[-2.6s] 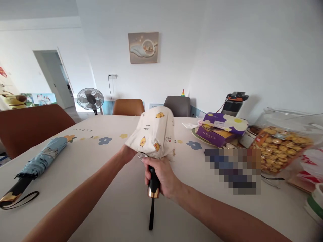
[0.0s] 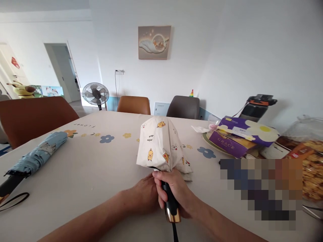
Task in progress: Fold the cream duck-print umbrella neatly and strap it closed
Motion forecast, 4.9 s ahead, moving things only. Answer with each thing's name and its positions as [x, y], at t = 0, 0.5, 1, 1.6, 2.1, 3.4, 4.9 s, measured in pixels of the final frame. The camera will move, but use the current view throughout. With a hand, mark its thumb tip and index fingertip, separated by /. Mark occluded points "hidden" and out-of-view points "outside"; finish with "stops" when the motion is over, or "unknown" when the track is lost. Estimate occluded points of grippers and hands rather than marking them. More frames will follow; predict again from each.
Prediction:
left hand: [162, 192]/[157, 186] outside [145, 151]/[147, 151] [139, 146]/[139, 143] [140, 150]/[141, 147] [138, 148]/[137, 143] [131, 127]/[130, 127]
right hand: [154, 172]/[159, 186] [161, 167]/[165, 178] [157, 175]/[163, 188] [157, 172]/[165, 183] [167, 158]/[167, 178] [161, 173]/[166, 181] [157, 181]/[162, 187]

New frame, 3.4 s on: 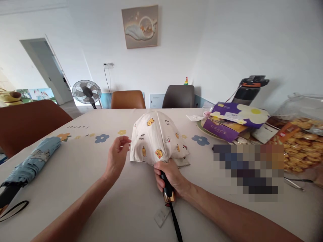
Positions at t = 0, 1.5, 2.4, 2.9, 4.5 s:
left hand: [131, 144]/[130, 140] [123, 124]/[122, 124] [153, 136]/[152, 133] [155, 138]/[156, 136] unknown
right hand: [155, 166]/[160, 173] [151, 174]/[156, 179] [144, 167]/[143, 165] [146, 170]/[145, 173] [145, 166]/[149, 170]

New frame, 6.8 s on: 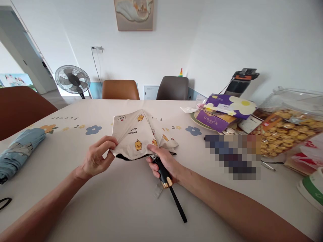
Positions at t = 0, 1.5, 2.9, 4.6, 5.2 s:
cream duck-print umbrella: [145, 140] [147, 140] [155, 137] [149, 146] [154, 146]
left hand: [111, 150]/[115, 151] [126, 112]/[125, 119] [158, 131]/[148, 130] [123, 113]/[120, 110] [164, 142]/[165, 141]
right hand: [149, 145]/[151, 156] [148, 156]/[153, 163] [149, 157]/[154, 161] [140, 165]/[144, 172] [142, 160]/[142, 161]

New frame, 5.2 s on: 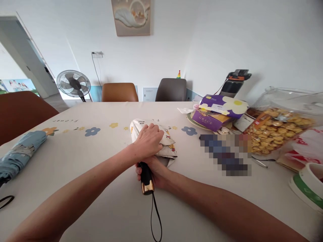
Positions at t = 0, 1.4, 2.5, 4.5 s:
cream duck-print umbrella: [148, 145] [142, 140] [150, 140] [138, 143]
left hand: [159, 141]/[159, 140] [120, 145]/[120, 140] [147, 130]/[138, 124] unknown
right hand: [136, 158]/[137, 159] [143, 145]/[146, 153] [140, 156]/[142, 159] [136, 170]/[146, 174]

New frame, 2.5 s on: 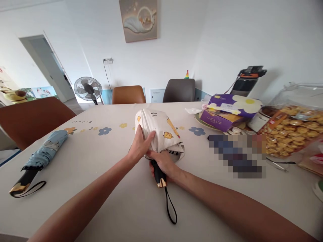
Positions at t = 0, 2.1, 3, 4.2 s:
cream duck-print umbrella: [157, 138] [145, 140] [151, 136] [152, 145]
right hand: [147, 153]/[149, 156] [144, 164]/[152, 169] [144, 160]/[152, 167] [144, 157]/[143, 157]

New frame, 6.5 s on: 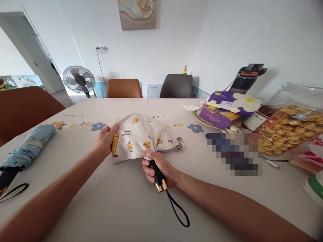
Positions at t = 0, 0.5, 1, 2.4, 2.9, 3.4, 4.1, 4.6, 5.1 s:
cream duck-print umbrella: [143, 142] [142, 142] [146, 141] [139, 144] [151, 144] [149, 145] [145, 140] [138, 138] [135, 142]
left hand: [122, 126]/[119, 128] [117, 132]/[114, 127] [143, 126]/[142, 126] unknown
right hand: [142, 153]/[148, 161] [138, 162]/[145, 169] [138, 166]/[144, 171] [136, 166]/[142, 171] [140, 152]/[142, 160] [139, 157]/[142, 161] [138, 155]/[140, 159] [139, 157]/[142, 161] [141, 151]/[144, 164]

